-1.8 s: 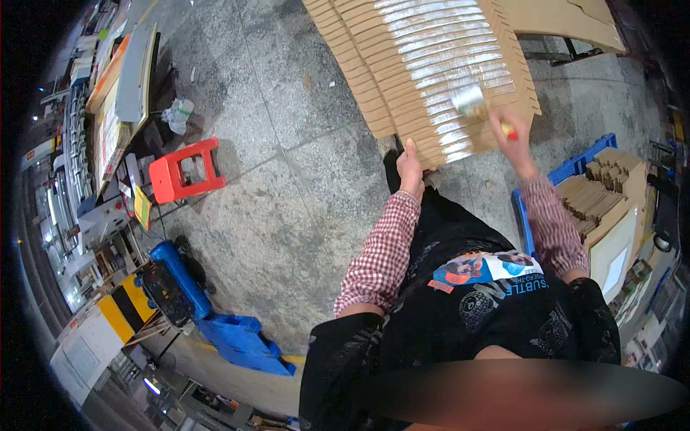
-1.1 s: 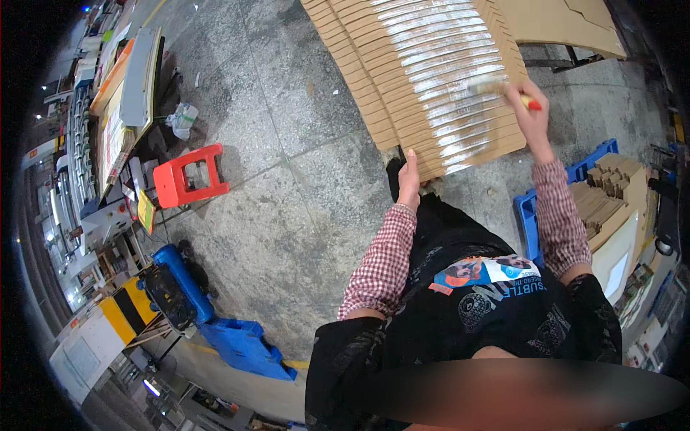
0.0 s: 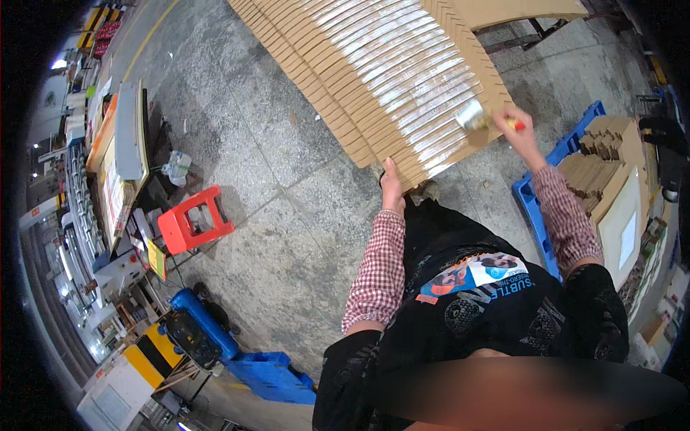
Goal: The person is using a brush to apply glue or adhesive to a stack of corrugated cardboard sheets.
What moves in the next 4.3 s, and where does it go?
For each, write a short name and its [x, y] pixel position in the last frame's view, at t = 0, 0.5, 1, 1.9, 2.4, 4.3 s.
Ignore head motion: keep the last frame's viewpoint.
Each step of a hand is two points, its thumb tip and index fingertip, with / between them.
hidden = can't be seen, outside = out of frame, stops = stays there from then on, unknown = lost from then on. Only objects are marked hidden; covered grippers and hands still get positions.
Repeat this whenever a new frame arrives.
paint brush with red-tipped wooden handle: [487, 119] [503, 124] [519, 143] [528, 137] [515, 149] [499, 154]
right hand: [498, 115]/[501, 117] [510, 115]/[513, 120] [526, 139]/[526, 143] [542, 142]/[535, 142] [521, 146]/[521, 147] [503, 147]/[503, 147]

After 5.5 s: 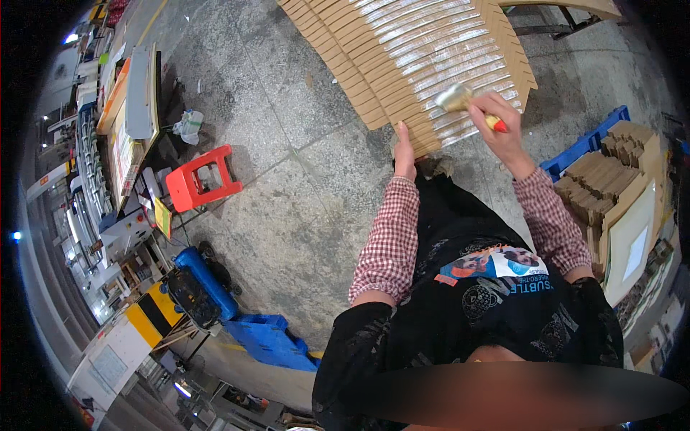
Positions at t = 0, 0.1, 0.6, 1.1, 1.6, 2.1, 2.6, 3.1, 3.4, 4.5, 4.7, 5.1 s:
paint brush with red-tipped wooden handle: [470, 107] [459, 107] [517, 72] [534, 112] [488, 173] [477, 159] [528, 164] [540, 145] [547, 147] [515, 56] [508, 39] [466, 46]
left hand: [398, 123]/[417, 131] [399, 123]/[418, 131] [399, 123]/[418, 134] [400, 124]/[421, 134] [402, 124]/[422, 136] [409, 127]/[431, 142] [415, 130]/[436, 148] [400, 125]/[420, 143] [398, 128]/[415, 142] [400, 139]/[412, 144] [399, 139]/[412, 144] [388, 149]/[400, 151]
right hand: [469, 113]/[473, 111] [468, 116]/[471, 114] [529, 77]/[528, 78] [540, 104]/[541, 111] [486, 173]/[489, 170] [489, 177]/[490, 174] [538, 166]/[533, 166] [545, 147]/[544, 150] [553, 143]/[554, 147] [518, 46]/[522, 53] [515, 37]/[518, 44] [467, 46]/[474, 50]

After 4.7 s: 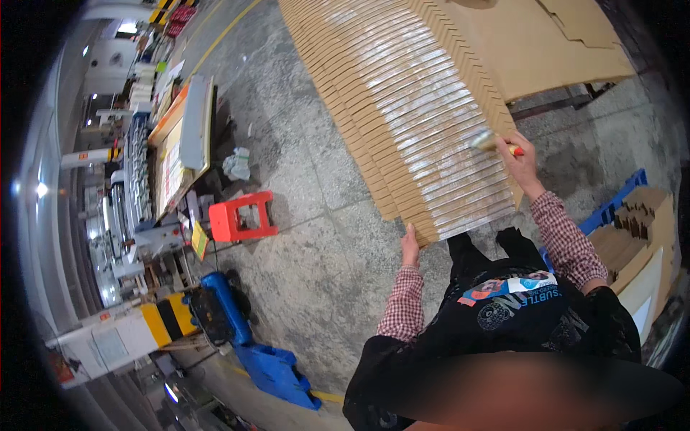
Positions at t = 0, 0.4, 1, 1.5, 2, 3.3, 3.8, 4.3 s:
paint brush with red-tipped wooden handle: [496, 144] [455, 158] [632, 115] [651, 95] outside outside outside outside
left hand: [409, 223]/[421, 226] [399, 229]/[410, 231] [530, 92]/[523, 85] [511, 10]/[502, 6] [505, 42]/[489, 31] [520, 40]/[492, 33] unknown
right hand: [501, 143]/[506, 147] [455, 159]/[462, 160] [645, 119]/[639, 118] unknown

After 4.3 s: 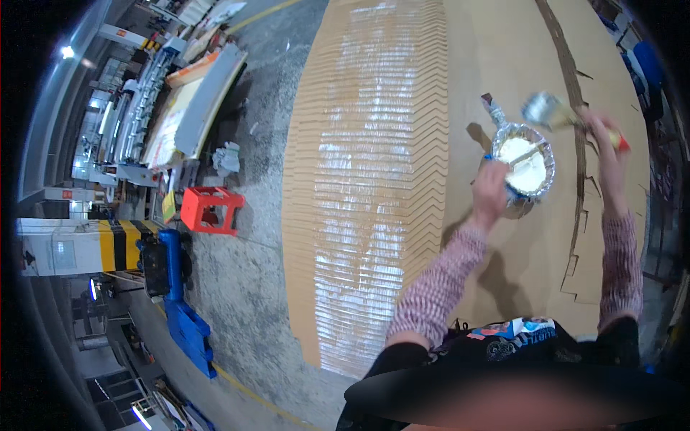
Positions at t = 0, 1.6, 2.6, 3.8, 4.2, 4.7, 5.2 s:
paint brush with red-tipped wooden handle: [571, 119] [639, 369] hidden hidden hidden hidden [649, 88]
plastic-lined glue pot with handle: [523, 164] [516, 252] [661, 242] [642, 99] [625, 90] [622, 108] [621, 111]
left hand: [499, 181]/[506, 169] [527, 288]/[522, 291] [659, 280]/[657, 283] [659, 131]/[658, 135] [645, 122]/[644, 124] [643, 142]/[640, 145] [674, 186]/[673, 184]

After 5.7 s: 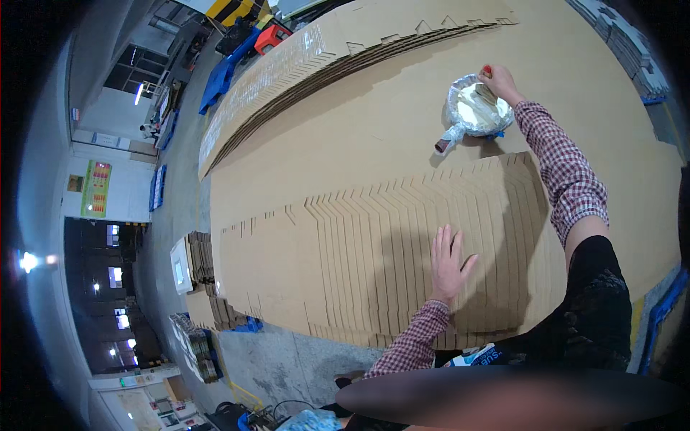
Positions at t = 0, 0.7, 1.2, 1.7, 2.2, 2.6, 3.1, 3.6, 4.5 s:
paint brush with red-tipped wooden handle: [486, 88] [487, 77] [414, 169] [319, 282] [422, 269] [382, 252] [334, 287] [353, 297] [331, 288]
left hand: [474, 255]/[457, 231] [469, 255]/[453, 233] [379, 303]/[365, 289] [318, 294]/[308, 292] [316, 297]/[307, 293] [316, 299]/[306, 294] [317, 297]/[305, 294] [318, 296]/[307, 293] [320, 297]/[311, 292]
right hand: [477, 73]/[483, 72] [480, 58]/[487, 64] unknown

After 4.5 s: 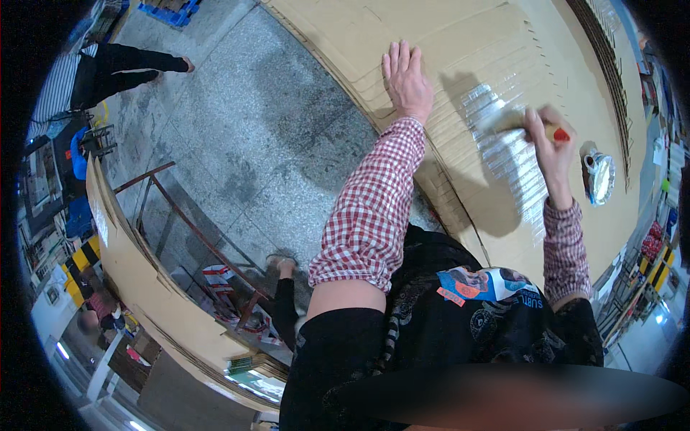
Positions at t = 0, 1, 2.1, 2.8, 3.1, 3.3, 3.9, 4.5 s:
paint brush with red-tipped wooden handle: [523, 123] [498, 103] [529, 75] [547, 62] [550, 55] [560, 99] [528, 64] [550, 125]
right hand: [523, 111]/[525, 123] [492, 92]/[500, 97] [543, 63]/[538, 73] [563, 53]/[556, 62] [567, 54]/[559, 61] [574, 81]/[567, 90] [543, 62]/[534, 66] [554, 98]/[551, 109]

